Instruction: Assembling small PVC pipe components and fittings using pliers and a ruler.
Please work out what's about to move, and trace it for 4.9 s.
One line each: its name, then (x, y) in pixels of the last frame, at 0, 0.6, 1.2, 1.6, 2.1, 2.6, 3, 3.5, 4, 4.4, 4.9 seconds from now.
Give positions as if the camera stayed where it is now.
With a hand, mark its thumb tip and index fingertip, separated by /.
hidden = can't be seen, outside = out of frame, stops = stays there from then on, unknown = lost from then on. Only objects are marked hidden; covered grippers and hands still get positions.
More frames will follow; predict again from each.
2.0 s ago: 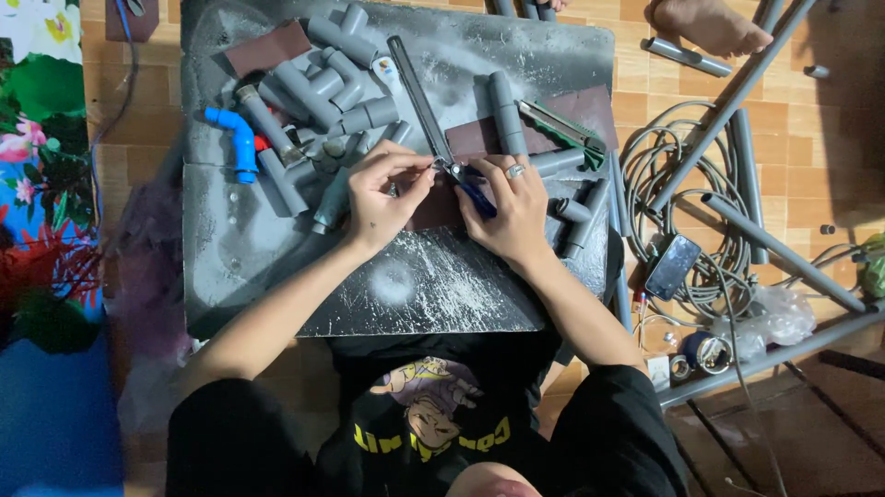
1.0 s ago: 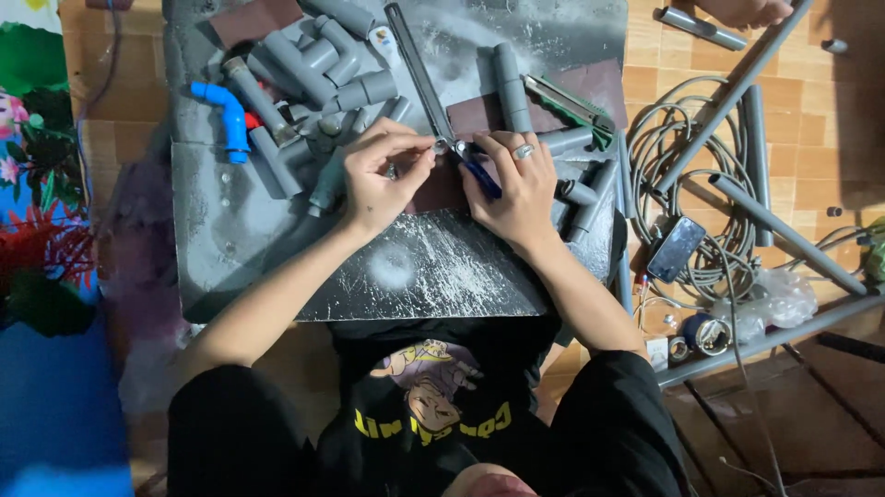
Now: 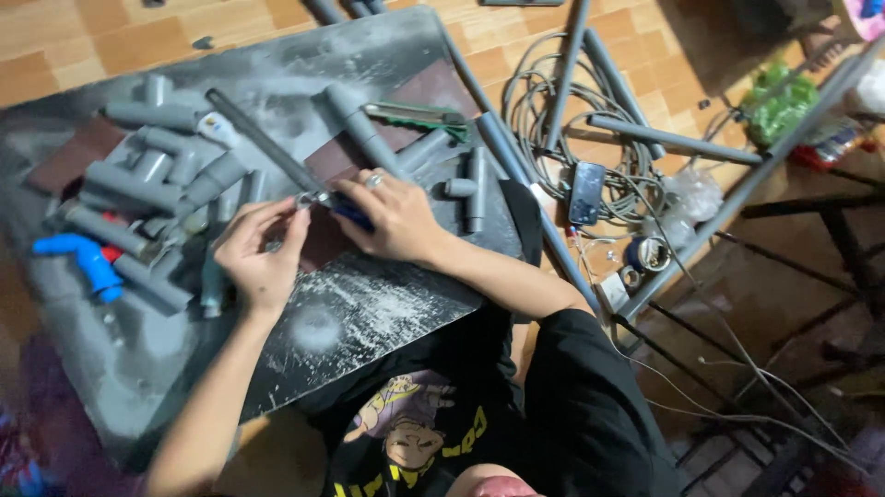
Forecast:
left hand: (302, 213)/(293, 200) (306, 211)/(297, 203) (301, 227)/(302, 225) (296, 219)/(295, 221) (288, 213)/(283, 218) (283, 217)/(278, 220) (283, 217)/(283, 220) (291, 219)/(288, 219) (297, 219)/(289, 222) (300, 219)/(294, 220) (302, 217)/(292, 215)

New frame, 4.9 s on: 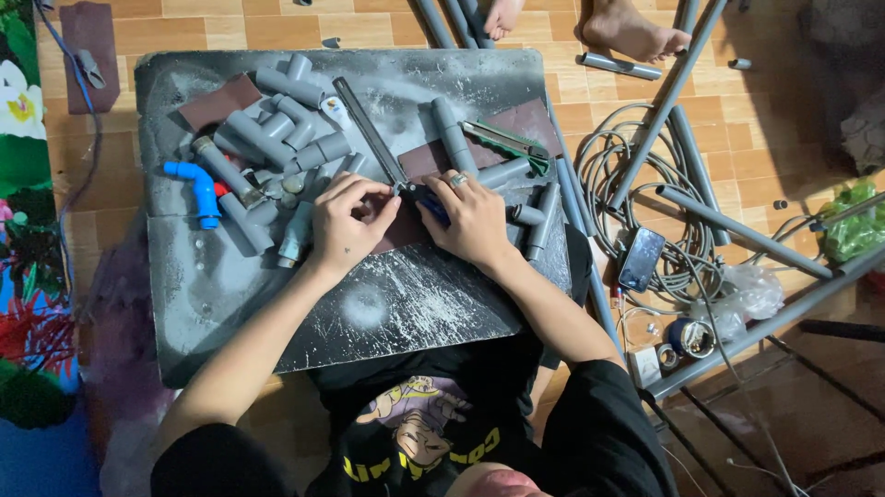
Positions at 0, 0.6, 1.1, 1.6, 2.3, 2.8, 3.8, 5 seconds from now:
blue-handled cutting pliers: (427, 202) (429, 202) (428, 199) (427, 203) (427, 203) (434, 208) (428, 249) (428, 249)
small thin PVC ring: (396, 191) (395, 191) (395, 185) (394, 186) (400, 188) (388, 179) (401, 209) (401, 209)
gray PVC tee fitting: (290, 83) (290, 83) (290, 83) (290, 83) (290, 83) (290, 83) hidden (416, 142)
left hand: (394, 195)/(387, 191) (393, 193)/(386, 193) (392, 191)/(386, 180) (393, 190)/(387, 186) (396, 192)/(391, 185) (381, 181)/(376, 161) (322, 127)/(316, 97) (406, 166)/(400, 121)
right hand: (421, 207)/(425, 178) (423, 207)/(426, 179) (421, 203)/(425, 175) (420, 206)/(430, 177) (422, 206)/(433, 174) (434, 229)/(446, 190) (462, 196)/(481, 187) (422, 176)/(427, 138)

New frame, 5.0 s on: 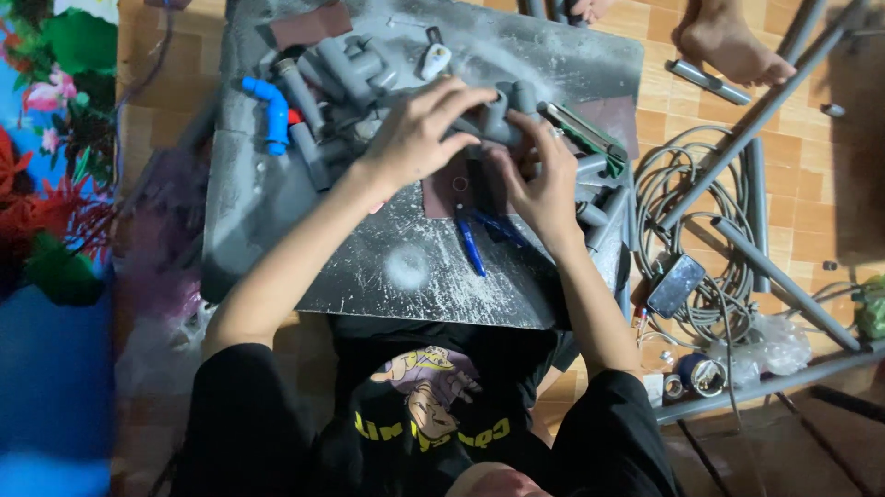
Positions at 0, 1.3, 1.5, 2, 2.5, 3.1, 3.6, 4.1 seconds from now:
gray PVC tee fitting: (501, 117) (495, 138) (502, 130) (517, 112) (533, 97) (529, 101) (537, 97) (538, 103)
gray PVC tee fitting: hidden hidden hidden (430, 67) (455, 56) (457, 57) (457, 76) (463, 92)
short gray PVC pipe: hidden (413, 109) (432, 130) hidden hidden hidden hidden hidden
left hand: (480, 140)/(492, 92) (439, 137)/(417, 85) (451, 173)/(441, 127) (449, 98)/(440, 88) (472, 81)/(463, 41) (484, 89)/(490, 60) (497, 107)/(488, 64) (501, 117)/(496, 83)
right hand: (494, 154)/(511, 115) (495, 162)/(507, 137) (500, 155)/(516, 129) (527, 133)/(540, 110) (537, 119)/(551, 95) (534, 125)/(549, 100) (541, 117)/(555, 95) (537, 118)/(556, 93)

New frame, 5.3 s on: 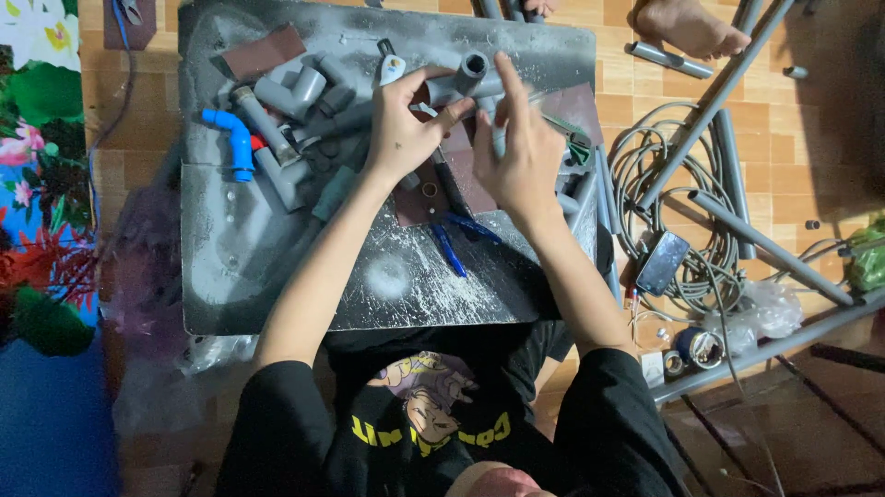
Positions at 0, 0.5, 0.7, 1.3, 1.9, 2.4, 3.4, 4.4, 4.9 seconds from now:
gray PVC tee fitting: (465, 80) (459, 82) (454, 71) (452, 76) (455, 76) (441, 85) (455, 85) (464, 131) (457, 127)
left hand: (474, 100)/(462, 73) (472, 98)/(464, 70) (461, 90)/(454, 62) (459, 91)/(455, 67) (459, 92)/(453, 66) (451, 98)/(445, 71) (451, 103)/(447, 78) (437, 109)/(440, 99) unknown
right hand: (482, 114)/(509, 55) (476, 132)/(506, 53) (495, 127)/(549, 53) (485, 144)/(488, 76) (483, 133)/(505, 62) (460, 130)/(463, 53) (418, 132)/(418, 49) (493, 121)/(492, 88) unknown

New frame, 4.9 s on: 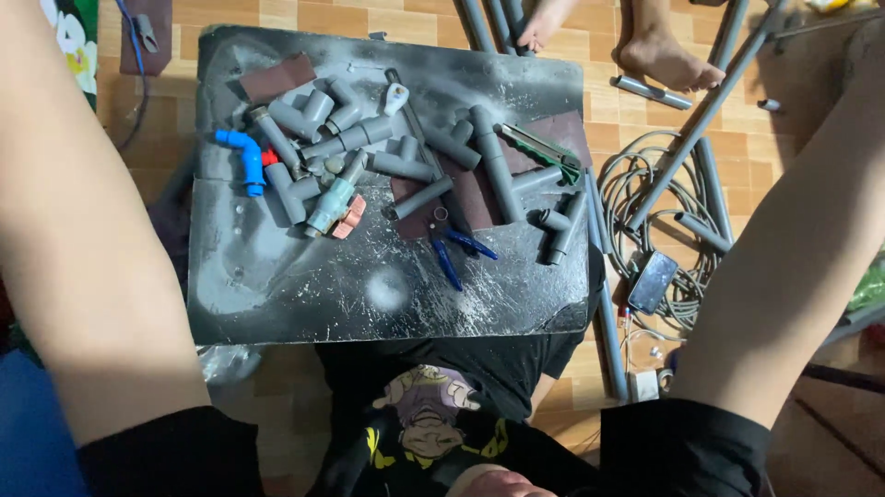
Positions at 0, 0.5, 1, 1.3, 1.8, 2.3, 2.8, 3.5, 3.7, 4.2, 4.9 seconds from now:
gray PVC tee fitting: (454, 144) (454, 144) (458, 137) (458, 137) (452, 139) (438, 88) (437, 95) (440, 95) (442, 99) (446, 100) (450, 105)

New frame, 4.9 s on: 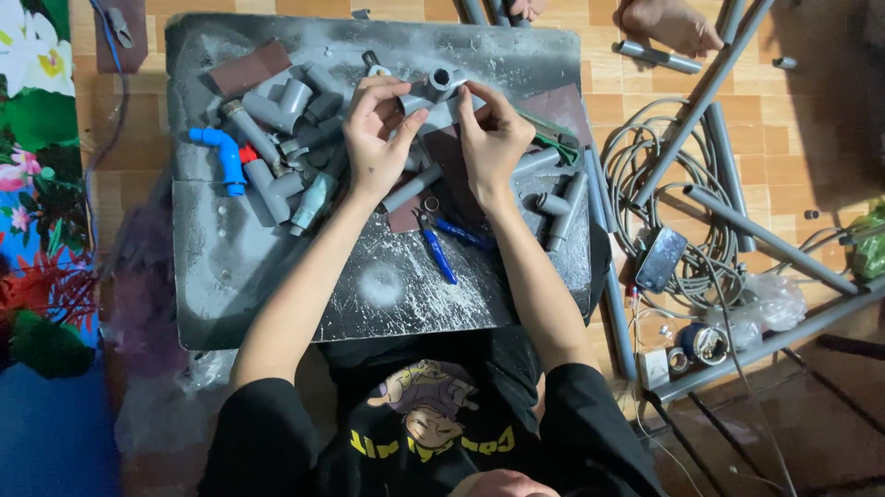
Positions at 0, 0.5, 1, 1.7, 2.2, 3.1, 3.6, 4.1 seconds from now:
right hand: (465, 91)/(469, 84) (470, 91)/(476, 82) (505, 54)/(521, 30) (467, 107)/(468, 111) (466, 106)/(467, 113) (475, 104)/(473, 113) stops

